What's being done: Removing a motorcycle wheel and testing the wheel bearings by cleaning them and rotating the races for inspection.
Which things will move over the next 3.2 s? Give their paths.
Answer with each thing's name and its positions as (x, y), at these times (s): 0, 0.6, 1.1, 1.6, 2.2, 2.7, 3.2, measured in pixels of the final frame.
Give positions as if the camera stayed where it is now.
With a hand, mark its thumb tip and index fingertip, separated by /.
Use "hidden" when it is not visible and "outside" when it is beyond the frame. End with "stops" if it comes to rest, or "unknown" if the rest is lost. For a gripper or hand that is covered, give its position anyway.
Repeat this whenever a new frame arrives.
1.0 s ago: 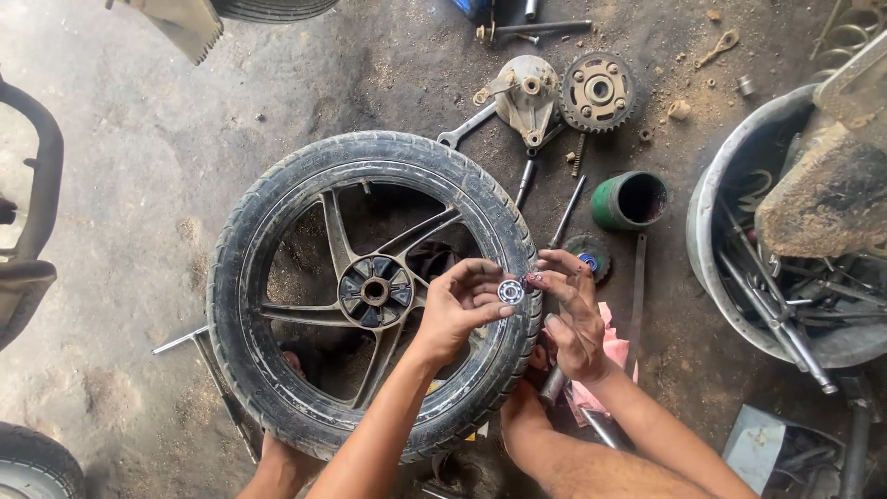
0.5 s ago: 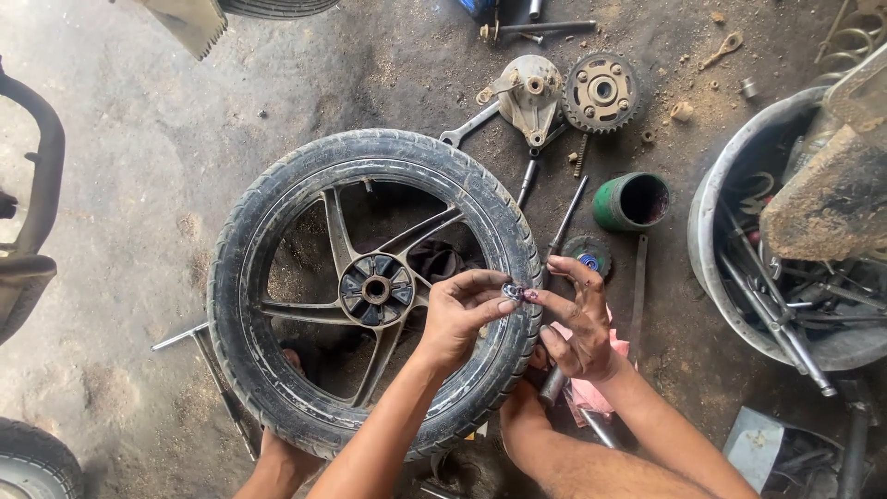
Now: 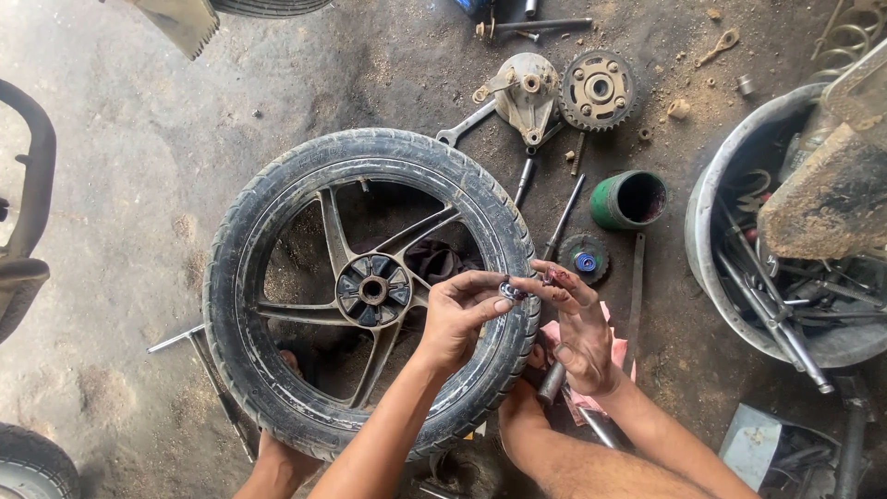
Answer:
left hand: (510, 303)/(502, 278) (502, 304)/(508, 279) (504, 306)/(513, 281) (487, 290)/(488, 274) stops
right hand: (563, 356)/(558, 271) (574, 364)/(574, 261) (578, 353)/(575, 259) (609, 338)/(564, 259) (581, 360)/(557, 261) (576, 371)/(573, 273) (597, 345)/(558, 258)

